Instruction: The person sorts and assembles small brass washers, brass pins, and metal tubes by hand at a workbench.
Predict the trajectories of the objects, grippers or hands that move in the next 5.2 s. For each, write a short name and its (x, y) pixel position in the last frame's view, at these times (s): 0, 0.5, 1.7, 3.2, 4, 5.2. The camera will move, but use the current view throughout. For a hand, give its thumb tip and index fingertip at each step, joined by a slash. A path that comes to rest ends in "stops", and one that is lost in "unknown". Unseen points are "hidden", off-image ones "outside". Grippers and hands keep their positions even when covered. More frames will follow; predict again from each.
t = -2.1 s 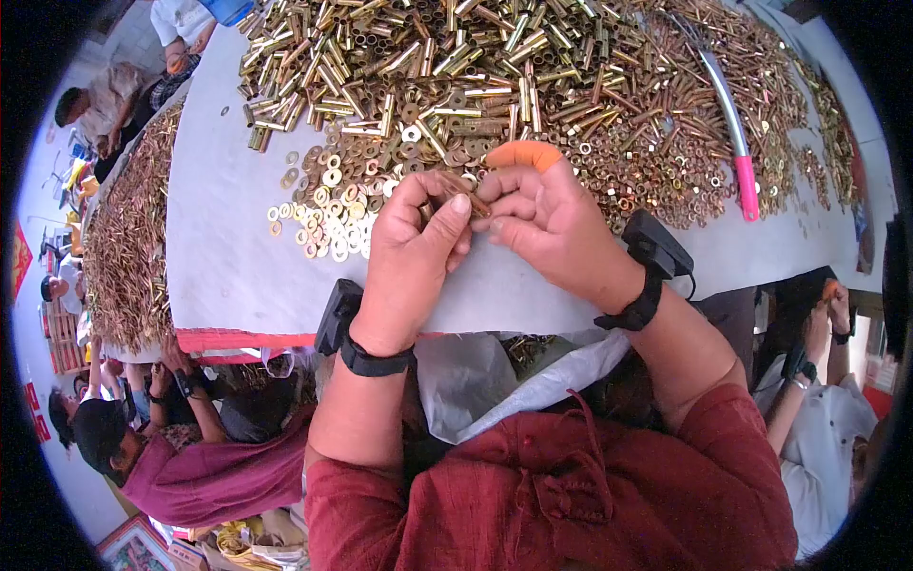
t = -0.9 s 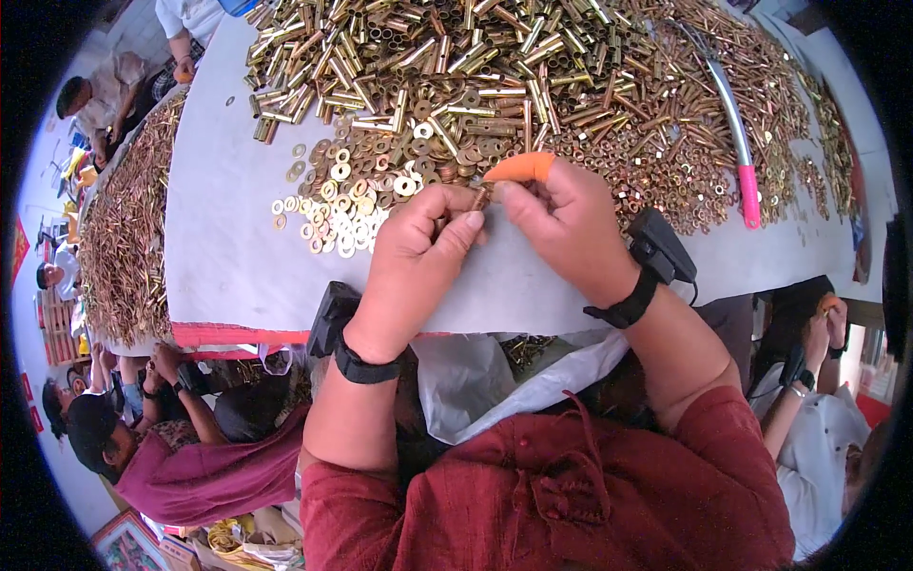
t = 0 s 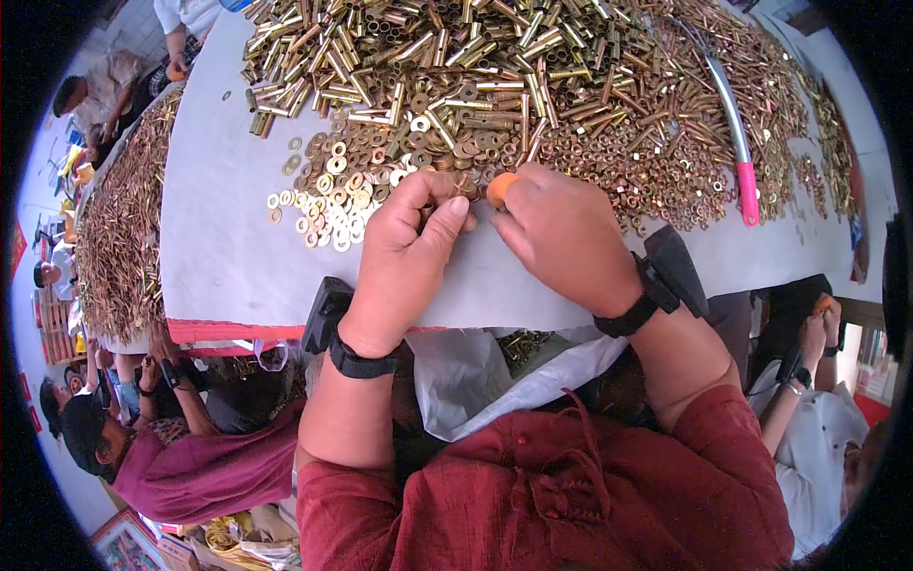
brass sleeve with bolt: (459, 187) (477, 206) (474, 202) hidden hidden hidden
left hand: (461, 205)/(461, 207) (482, 225)/(474, 219) (477, 219)/(470, 218) (480, 139)/(476, 104) (416, 101)/(386, 122) (444, 130)/(438, 122)
right hand: (503, 216)/(514, 205) (507, 189)/(493, 188) (507, 203)/(505, 203) (577, 162)/(583, 149) (564, 163)/(557, 140) (562, 161)/(555, 129)

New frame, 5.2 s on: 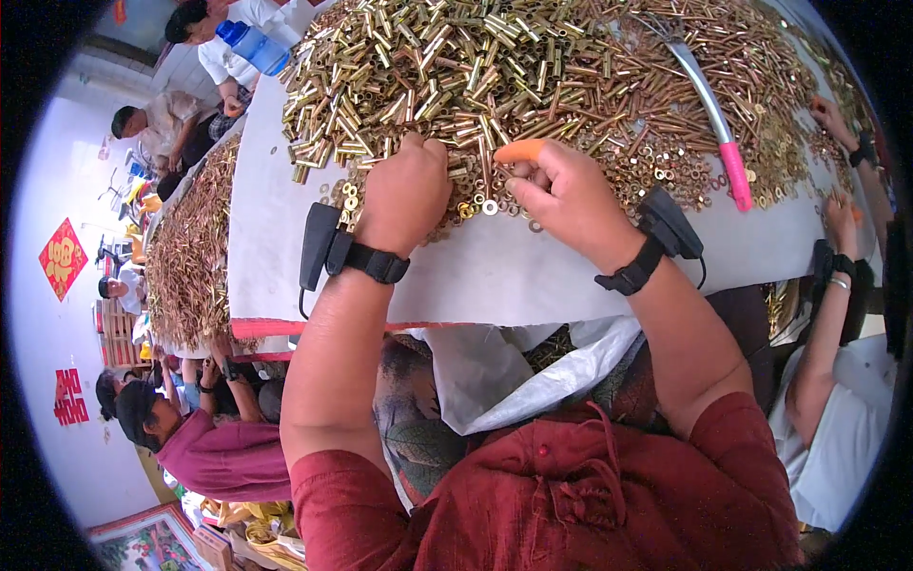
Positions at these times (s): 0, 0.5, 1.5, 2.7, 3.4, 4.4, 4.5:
bunch of brass tubes: hidden (388, 180) (407, 232) (386, 231) (386, 229) (398, 235) (399, 239)
brass bolt pin: hidden hidden hidden hidden (445, 206) (426, 239) (426, 235)
left hand: (431, 168)/(426, 162) (401, 175)/(412, 178) (418, 228)/(421, 199) (402, 227)/(417, 218) (394, 222)/(408, 209) (409, 232)/(427, 220) (409, 232)/(427, 227)
right hand: (515, 180)/(504, 154) (488, 218)/(477, 186) (450, 253)/(407, 202) (490, 184)/(483, 156) (455, 208)/(443, 187) (437, 259)/(453, 245) (442, 257)/(456, 241)

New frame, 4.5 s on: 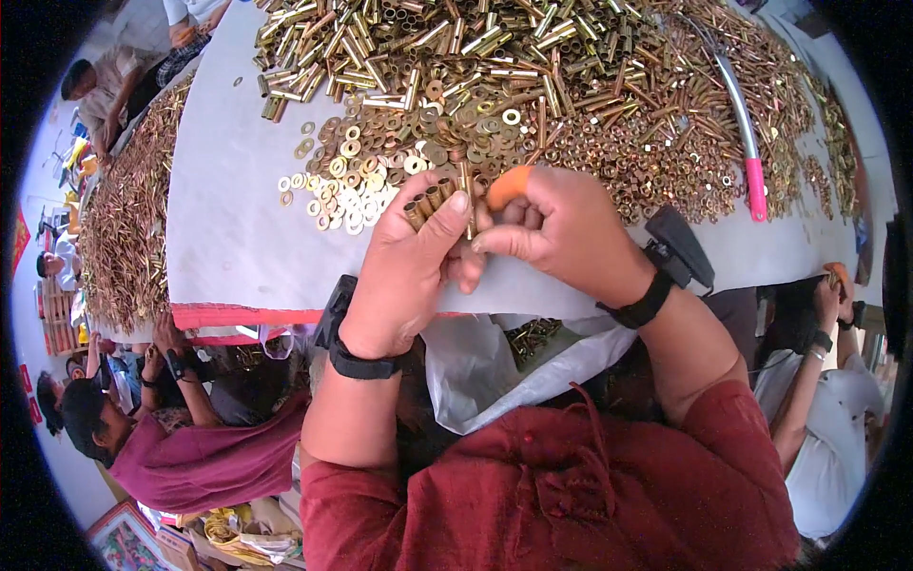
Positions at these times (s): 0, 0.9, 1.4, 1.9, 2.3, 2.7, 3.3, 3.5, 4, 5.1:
bunch of brass tubes: (434, 201) (450, 212) (436, 209) (442, 203) (442, 206) (437, 206) (458, 214) (451, 215) (456, 215) (459, 218)
brass bolt pin: (468, 200) (487, 196) (471, 193) (475, 185) (475, 192) (475, 192) (490, 204) stops
left hand: (457, 193)/(471, 190) (472, 220)/(462, 209) (460, 213)/(451, 206) (463, 211)/(452, 205) (467, 214)/(458, 207) (464, 213)/(458, 206) (481, 222)/(469, 205) (475, 221)/(464, 204) (477, 225)/(464, 206) (480, 226)/(473, 207)
right hand: (487, 229)/(498, 210) (519, 204)/(517, 187) (499, 197)/(497, 180) (503, 175)/(504, 159) (495, 191)/(487, 168) (547, 188)/(540, 171) (510, 199)/(492, 192) (505, 190)/(486, 177) (509, 211)/(497, 192) (497, 215)/(500, 194)

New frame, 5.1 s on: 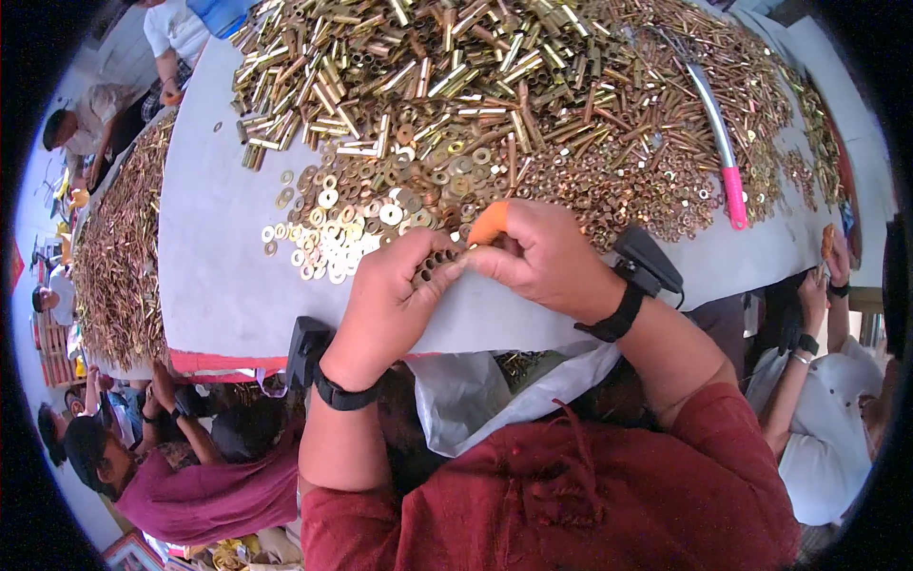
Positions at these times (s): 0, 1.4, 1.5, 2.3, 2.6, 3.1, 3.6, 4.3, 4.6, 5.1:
bunch of brass tubes: (435, 263) (433, 242) (434, 242) (427, 246) (412, 263) (430, 263) (431, 260) (435, 248) (425, 246) (421, 248)
left hand: (456, 269)/(448, 251) (442, 260)/(432, 246) (445, 255)/(435, 242) (443, 253)/(435, 240) (433, 267)/(429, 255) (451, 269)/(444, 253) (452, 269)/(444, 252) (451, 254)/(442, 244) stops
right hand: (471, 257)/(474, 236) (472, 249)/(466, 227) (474, 249)/(466, 226) (485, 265)/(488, 244) (465, 260)/(460, 238) (465, 255)/(479, 240) (477, 261)/(474, 243) (480, 236)/(482, 238) (492, 222)/(476, 225) (506, 218)/(493, 212)

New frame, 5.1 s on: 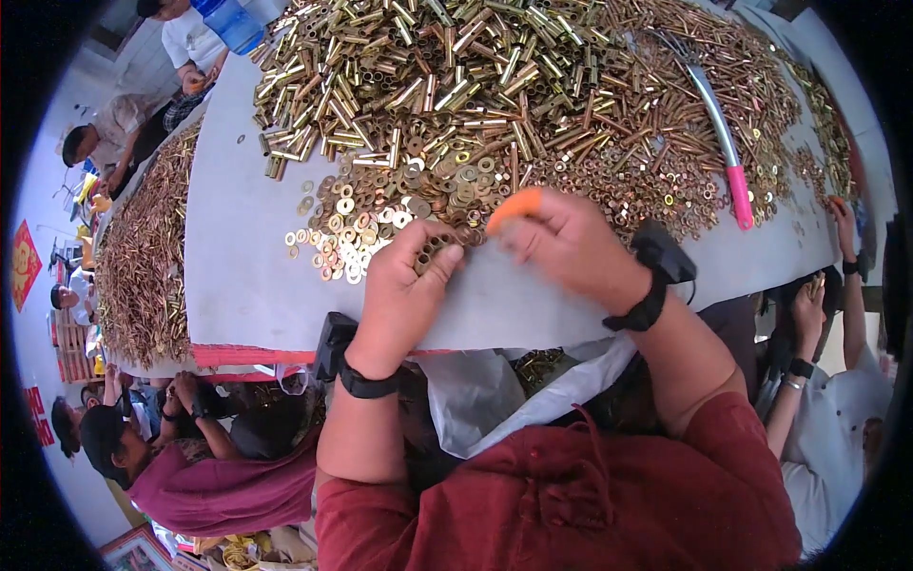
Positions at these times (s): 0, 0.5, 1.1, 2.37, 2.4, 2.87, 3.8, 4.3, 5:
bunch of brass tubes: (432, 250) (427, 244) (403, 237) (403, 251) (406, 252) (436, 255) (427, 256) (425, 254) (434, 258)
brass bolt pin: (514, 167) (495, 194) (475, 230) (433, 231) (435, 233) (463, 240) (459, 240) (457, 239) (466, 246)
left hand: (459, 256)/(455, 246) (456, 250)/(452, 228) (429, 234)/(441, 220) (433, 241)/(437, 235) (437, 243)/(440, 237) (465, 260)/(460, 250) (461, 261)/(459, 249) (455, 255)/(453, 248) (461, 265)/(456, 255)
right hand: (511, 221)/(499, 216) (526, 200)/(512, 178) (503, 233)/(495, 217) (492, 251)/(495, 236) (494, 250)/(498, 237) (485, 241)/(484, 225) (504, 221)/(500, 189) (516, 236)/(516, 221) (533, 223)/(533, 220)

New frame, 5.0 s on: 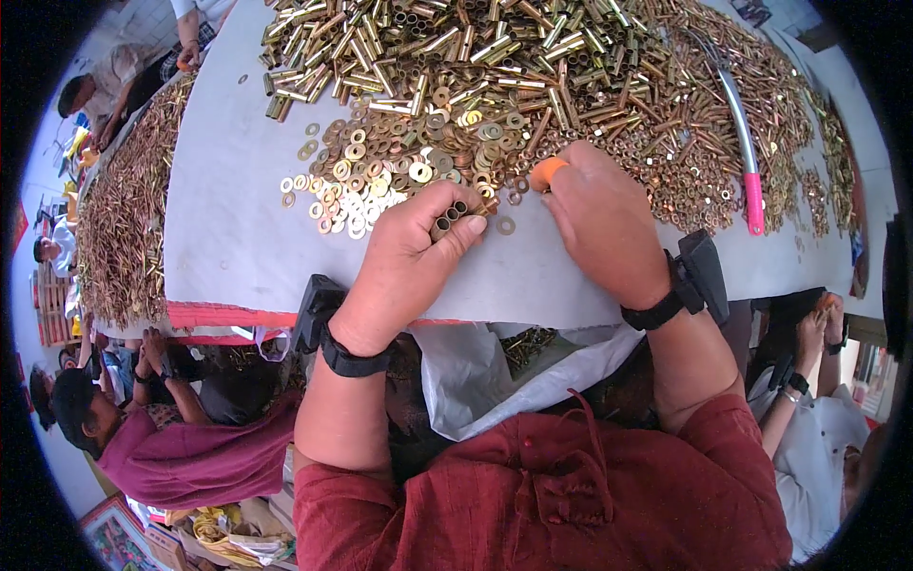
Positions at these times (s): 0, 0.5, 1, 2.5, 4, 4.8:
bunch of brass tubes: (449, 217) (456, 219) (461, 230) (460, 223) (449, 211) (427, 212)
brass bolt pin: (538, 131) (538, 131) (538, 131) (538, 131) hidden (471, 193)
small brass nut: hidden (515, 199) (503, 218) (502, 209) hidden hidden
left hand: (479, 227)/(474, 216) (481, 230)/(475, 215) (483, 241)/(478, 224) (484, 236)/(479, 219) (474, 225)/(486, 191) (449, 210)/(457, 190)
right hand: (558, 192)/(557, 190) (530, 209)/(519, 183) (514, 224)/(510, 202) (515, 197)/(507, 197) (549, 149)/(536, 129) (510, 208)/(499, 185)

